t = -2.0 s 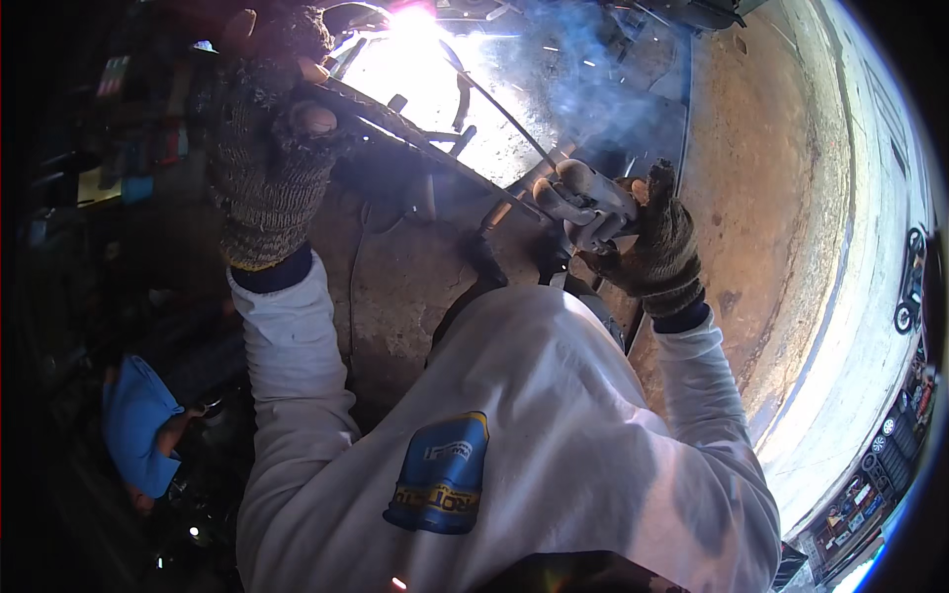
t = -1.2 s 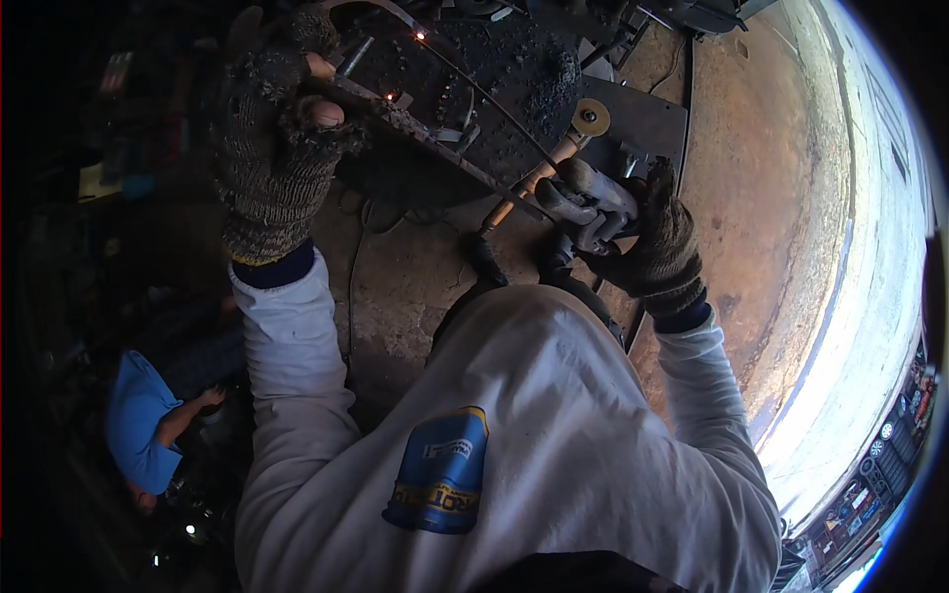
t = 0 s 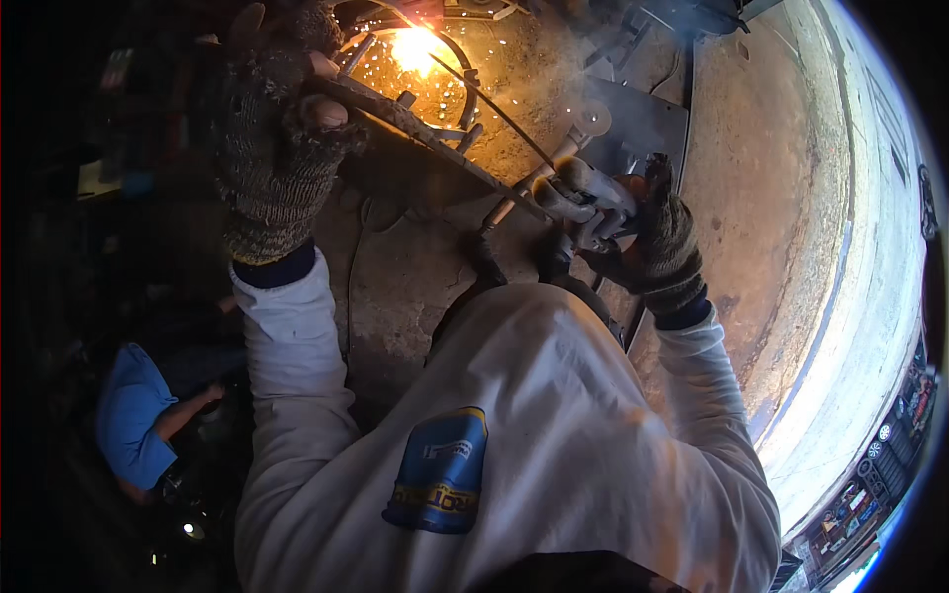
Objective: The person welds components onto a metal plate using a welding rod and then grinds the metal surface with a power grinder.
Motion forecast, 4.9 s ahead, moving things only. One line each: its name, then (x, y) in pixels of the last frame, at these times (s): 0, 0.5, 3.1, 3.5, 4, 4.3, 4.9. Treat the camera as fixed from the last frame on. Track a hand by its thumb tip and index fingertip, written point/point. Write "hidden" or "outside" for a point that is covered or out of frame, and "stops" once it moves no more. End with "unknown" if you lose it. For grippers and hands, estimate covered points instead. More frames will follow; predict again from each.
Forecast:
metal plate with curved brackets: (408, 127) (407, 135) (419, 100) (418, 106) (416, 103) (413, 101) (412, 116)
electrode holder with welding rod: (589, 200) (587, 206) (593, 179) (589, 178) (586, 175) (585, 171) (610, 197)
left hand: (343, 108)/(323, 54) (344, 119)/(325, 62) (377, 69)/(342, 43) (369, 77)/(341, 47) (363, 82)/(344, 33) (372, 76)/(342, 46) (366, 92)/(335, 52)
right hand: (594, 236)/(637, 156) (584, 254)/(622, 185) (589, 222)/(631, 147) (591, 214)/(624, 145) (589, 213)/(640, 141) (585, 218)/(634, 141) (595, 236)/(636, 158)

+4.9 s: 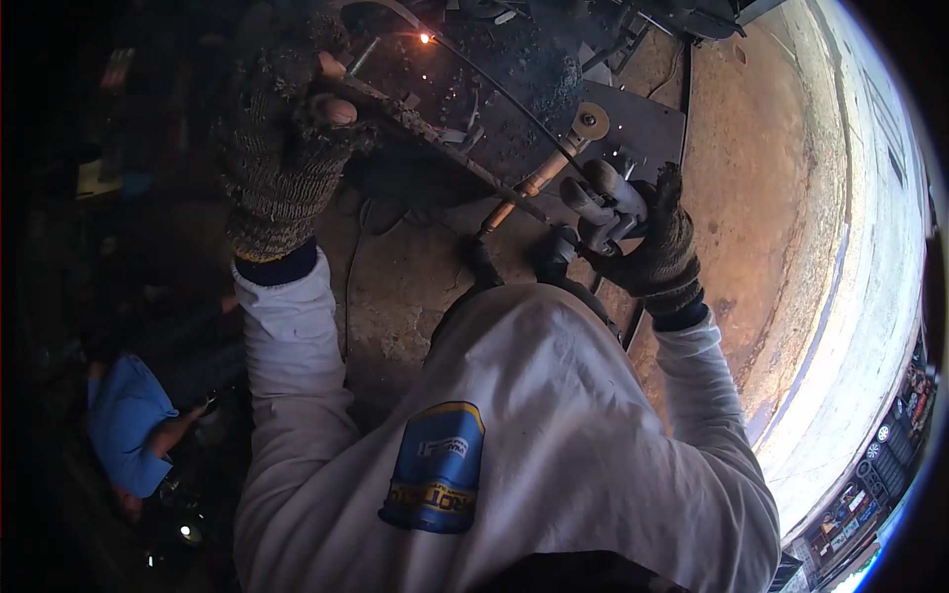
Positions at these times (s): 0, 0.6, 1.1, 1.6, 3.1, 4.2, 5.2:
metal plate with curved brackets: (414, 126) (413, 145) (414, 134) (413, 137) (387, 139) (446, 94) (429, 85)
electrode holder with welding rod: (608, 205) (591, 202) (588, 189) (587, 191) (679, 218) (696, 233) (625, 368)
left hand: (368, 102)/(336, 60) (350, 124)/(328, 66) (367, 107)/(331, 71) (360, 110)/(334, 69) (271, 87)/(261, 64) (373, 11)/outside (339, 33)/outside
right hand: (593, 243)/(635, 165) (585, 238)/(625, 165) (582, 229)/(623, 158) (586, 228)/(643, 153) (625, 259)/(684, 202) (638, 262)/(694, 220) (587, 367)/(627, 343)

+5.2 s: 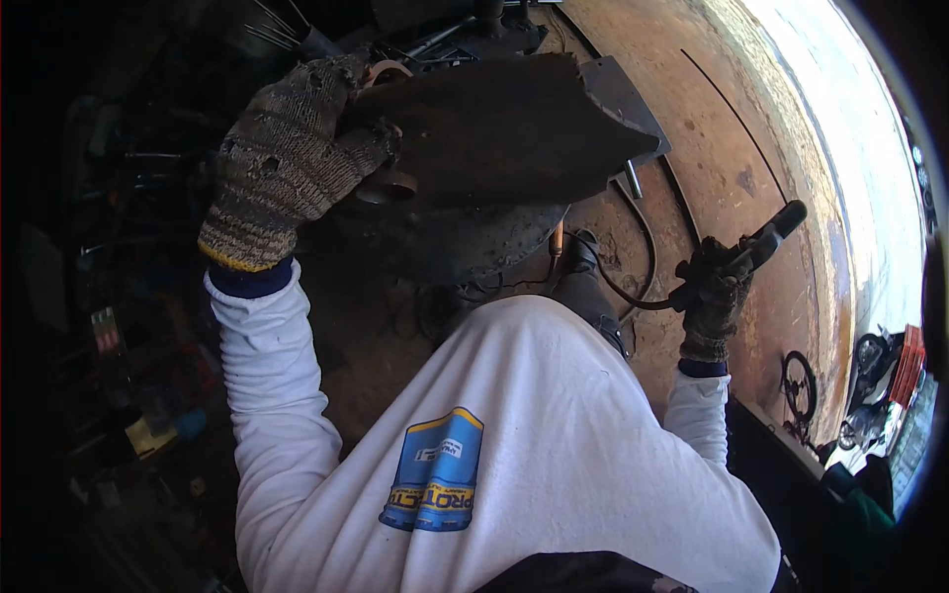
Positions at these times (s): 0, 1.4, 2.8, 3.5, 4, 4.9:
metal plate with curved brackets: (489, 130) (444, 166) (314, 233) (330, 271) (334, 247) (321, 230)
electrode holder with welding rod: (744, 255) (583, 449) (265, 43) (389, 26) (71, 289) (198, 239)
left hand: (372, 128)/(366, 60) (376, 109)/(402, 50) (369, 165)/(412, 147) (344, 184)/(384, 145) (118, 349)/(110, 257) (231, 298)/(225, 268)
right hand: (724, 274)/(729, 241) (526, 455)/(594, 432) (254, 178)/(281, 75) (326, 193)/(352, 109) (315, 157)/(332, 110) (340, 141)/(308, 75)

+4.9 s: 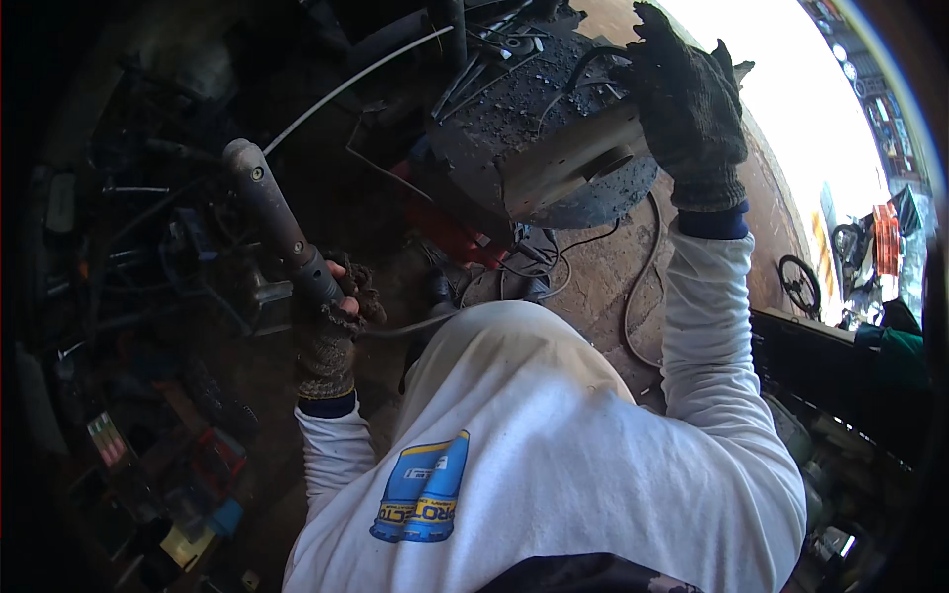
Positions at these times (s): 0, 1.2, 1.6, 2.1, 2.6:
metal plate with curved brackets: (586, 148) (597, 179) (601, 184) stops
electrode holder with welding rod: (282, 230) (399, 187) (408, 192) (417, 191) (420, 188)
left hand: (352, 299)/(329, 265) (411, 268)/(407, 236) stops
right hand: (629, 67)/(643, 10) (668, 91)/(654, 64) (671, 95)/(658, 69) (669, 91)/(654, 64) (667, 98)/(660, 70)

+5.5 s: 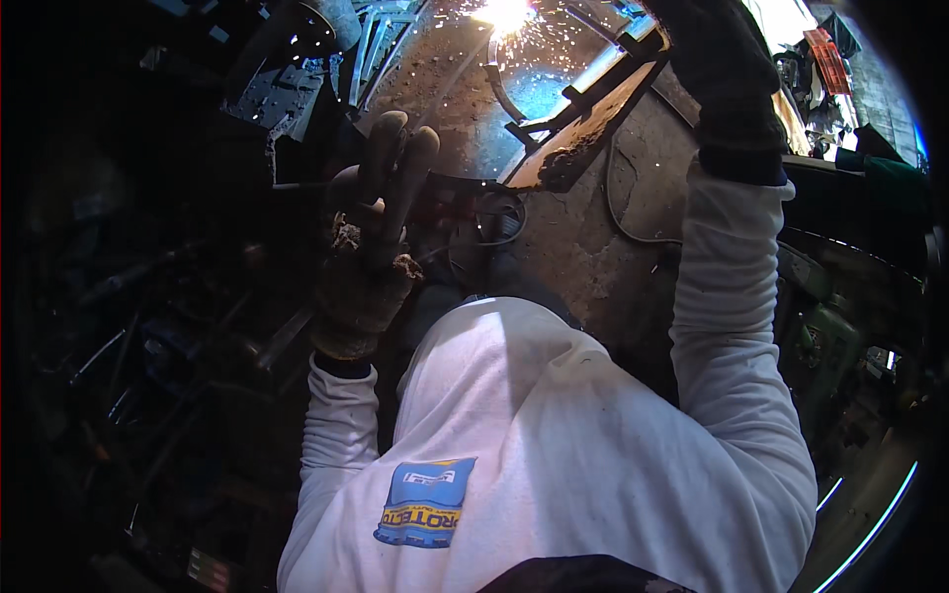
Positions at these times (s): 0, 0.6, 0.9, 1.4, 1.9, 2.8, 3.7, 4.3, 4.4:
metal plate with curved brackets: (590, 107) (586, 105) (586, 103) (589, 107) (589, 107) (588, 102) (580, 95) stops
electrode holder with welding rod: (389, 187) (385, 191) (390, 187) (392, 181) (393, 177) (342, 202) (380, 174) (367, 167) (357, 160)
left hand: (417, 259)/(379, 206) (401, 266)/(379, 225) (413, 260)/(379, 225) (410, 262)/(370, 224) (409, 263)/(374, 221) (380, 272)/(366, 243) (397, 255)/(373, 226) stops

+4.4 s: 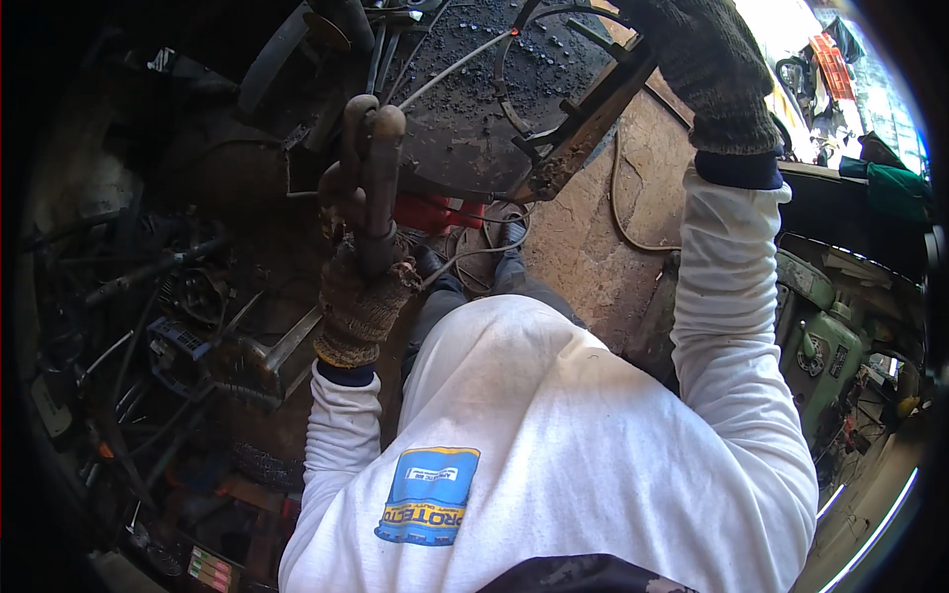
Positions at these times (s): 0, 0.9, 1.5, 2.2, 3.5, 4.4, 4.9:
metal plate with curved brackets: (586, 116) (607, 130) (604, 130) (594, 124) (610, 131) stops
electrode holder with welding rod: (371, 172) (392, 191) (392, 181) (378, 196) (395, 183) (346, 223) (359, 220)
left hand: (412, 272)/(385, 241) (406, 271)/(385, 246) (411, 264)/(392, 234) (400, 274)/(380, 250) (410, 263)/(392, 236) (398, 301)/(379, 269) (382, 284)/(371, 265)
right hand: outside (641, 7)/outside (646, 9)/outside (630, 1)/outside (642, 7)/outside (648, 15)/outside (646, 24)/(648, 2)

